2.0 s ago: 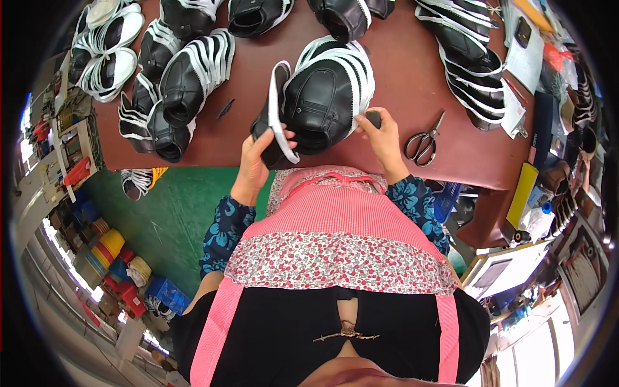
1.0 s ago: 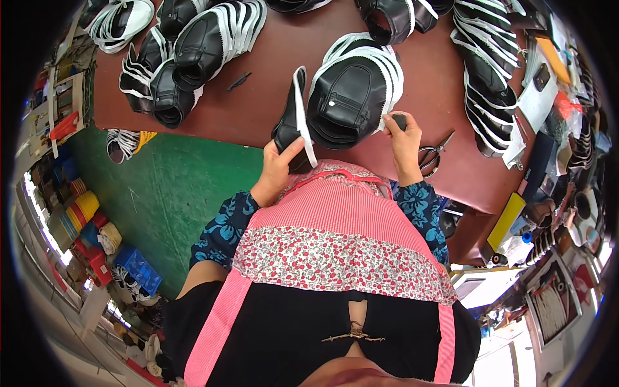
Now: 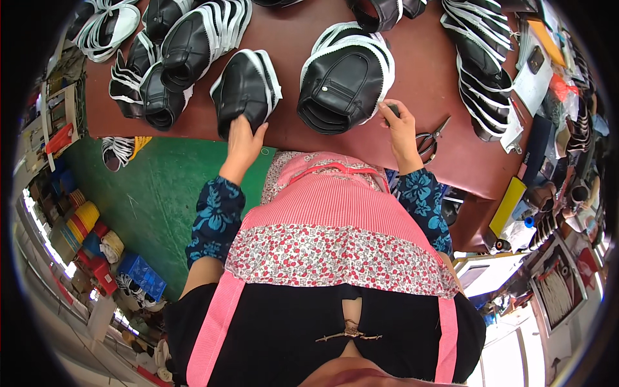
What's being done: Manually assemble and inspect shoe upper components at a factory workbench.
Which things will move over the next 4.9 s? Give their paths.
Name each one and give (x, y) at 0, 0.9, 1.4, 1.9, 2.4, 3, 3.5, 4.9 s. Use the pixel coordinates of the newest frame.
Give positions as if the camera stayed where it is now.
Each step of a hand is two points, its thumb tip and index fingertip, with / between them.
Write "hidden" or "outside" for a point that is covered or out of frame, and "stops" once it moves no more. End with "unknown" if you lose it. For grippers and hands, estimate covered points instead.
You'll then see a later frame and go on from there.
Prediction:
small dark thread snips: (393, 110) (360, 124) (394, 105) (394, 108) (377, 106) (386, 113) (391, 102) (366, 104)
black shoe uppers with white trim: (340, 84) (315, 97) (244, 88) (252, 71) (258, 72) (258, 72) (258, 72) hidden
black shoe uppers with white trim: hidden (372, 76) (372, 76) (372, 76) (372, 73) (371, 72) (314, 94) (248, 76)
stack of black shoe uppers: hidden hidden hidden hidden hidden hidden (352, 73) (336, 75)
left hand: (266, 123)/(253, 114) (318, 145)/(315, 141) (247, 125)/(240, 123) (264, 103)/(250, 107) (352, 95)/(348, 108) (346, 92)/(345, 107) (293, 118)/(300, 108) (331, 114)/(331, 110)
right hand: (383, 104)/(382, 102) (352, 115)/(350, 112) (386, 98)/(384, 95) (387, 101)/(386, 103) (368, 99)/(374, 111) (380, 106)/(383, 114) (378, 97)/(380, 96) (361, 95)/(358, 94)

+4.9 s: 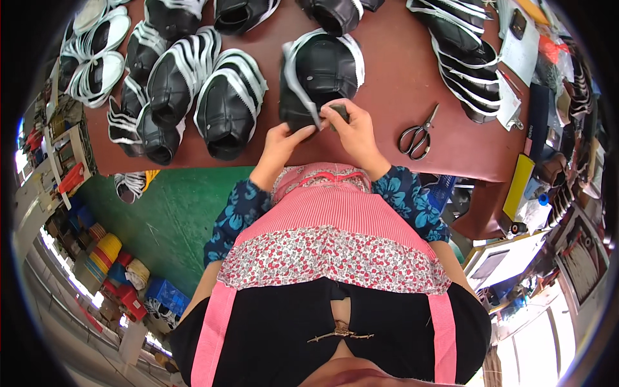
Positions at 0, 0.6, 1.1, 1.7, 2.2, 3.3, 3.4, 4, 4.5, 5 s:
small dark thread snips: (339, 112) (373, 78) (374, 85) (382, 80) (376, 78) (381, 43) (405, 79) (411, 124) (403, 141) (449, 154)
stack of black shoe uppers: (305, 89) (293, 111) (284, 104) (275, 100) (299, 94) (289, 86) (294, 79) (334, 84) (361, 92) (294, 64)
black shoe upper with white trim: hidden hidden hidden (314, 10) (314, 10) (344, 24) (368, 50) (387, 87) hidden hidden
left hand: (306, 129)/(307, 124) (288, 127)/(293, 119) (300, 130)/(296, 121) (280, 126)/(278, 115) (320, 139)/(310, 138) (314, 125)/(302, 125) (315, 126)/(300, 122) (346, 99)/(345, 90) (358, 147)/(348, 130) (305, 115)/(289, 117)
right hand: (332, 105)/(329, 104) (361, 75)/(360, 74) (357, 82)/(353, 81) (370, 74)/(368, 73) (365, 73)/(364, 70) (360, 39)/(357, 39) (392, 69)/(390, 64) (408, 115)/(406, 113) (404, 134)/(401, 117) (452, 147)/(459, 133)

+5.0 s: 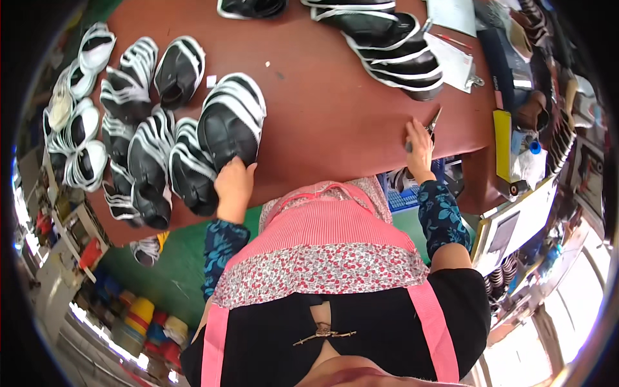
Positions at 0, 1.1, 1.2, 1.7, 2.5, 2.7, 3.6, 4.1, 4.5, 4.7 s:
small dark thread snips: (409, 146) (348, 172) (356, 169) (386, 158) (393, 137) (388, 133) (388, 148) hidden hidden hidden
stack of black shoe uppers: (401, 63) (353, 121) (344, 121) (348, 125) (328, 129) (326, 130) (296, 142) (354, 124) (203, 69) (179, 85)
left hand: (253, 163)/(240, 169) (332, 155)/(341, 148) (310, 159)/(318, 154) (344, 171)/(339, 168) (306, 169)/(307, 157) (314, 172)/(311, 158) (316, 179)/(310, 166) (351, 177)/(345, 164) (232, 106)/(219, 101) (190, 109)/(180, 109)
right hand: (410, 137)/(411, 122) (352, 171)/(342, 147) (340, 173)/(329, 157) (389, 147)/(377, 150) (388, 128)/(382, 129) (380, 128)/(375, 129) (381, 143)/(375, 140) (390, 129)/(385, 125) (400, 122)/(400, 130) (397, 121)/(394, 129)

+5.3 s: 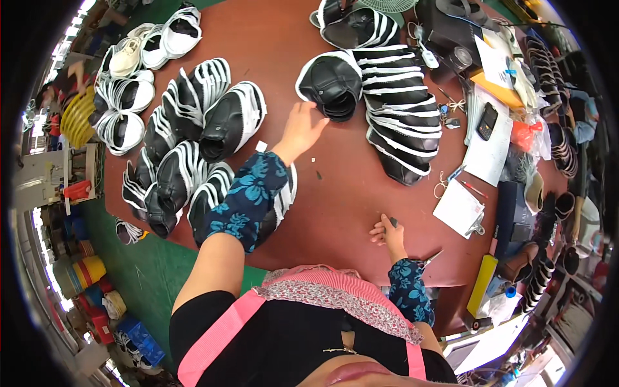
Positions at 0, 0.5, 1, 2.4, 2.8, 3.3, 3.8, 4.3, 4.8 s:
small dark thread snips: (392, 223) (391, 224) (386, 230) (389, 235) (386, 230) (382, 225) (365, 242) (387, 212) (390, 210)
stack of black shoe uppers: (330, 85) (319, 87) (346, 223) (348, 221) (342, 219) (304, 259) (317, 250) (303, 252) (301, 248)
left hand: (324, 121)/(314, 106) (341, 121)/(334, 103) (341, 259)/(344, 250) (363, 252)/(351, 256) (364, 256)/(363, 245) (313, 275)/(314, 266) (322, 276)/(321, 267) (312, 276)/(309, 258) (305, 273)/(307, 260)
right hand: (385, 214)/(379, 225) (383, 217)/(377, 228) (389, 218)/(381, 232) (384, 229)/(386, 231) (327, 250)/(336, 245) (378, 224)/(375, 221) (362, 241)/(360, 238) (382, 211)/(378, 210) (385, 208)/(380, 208)

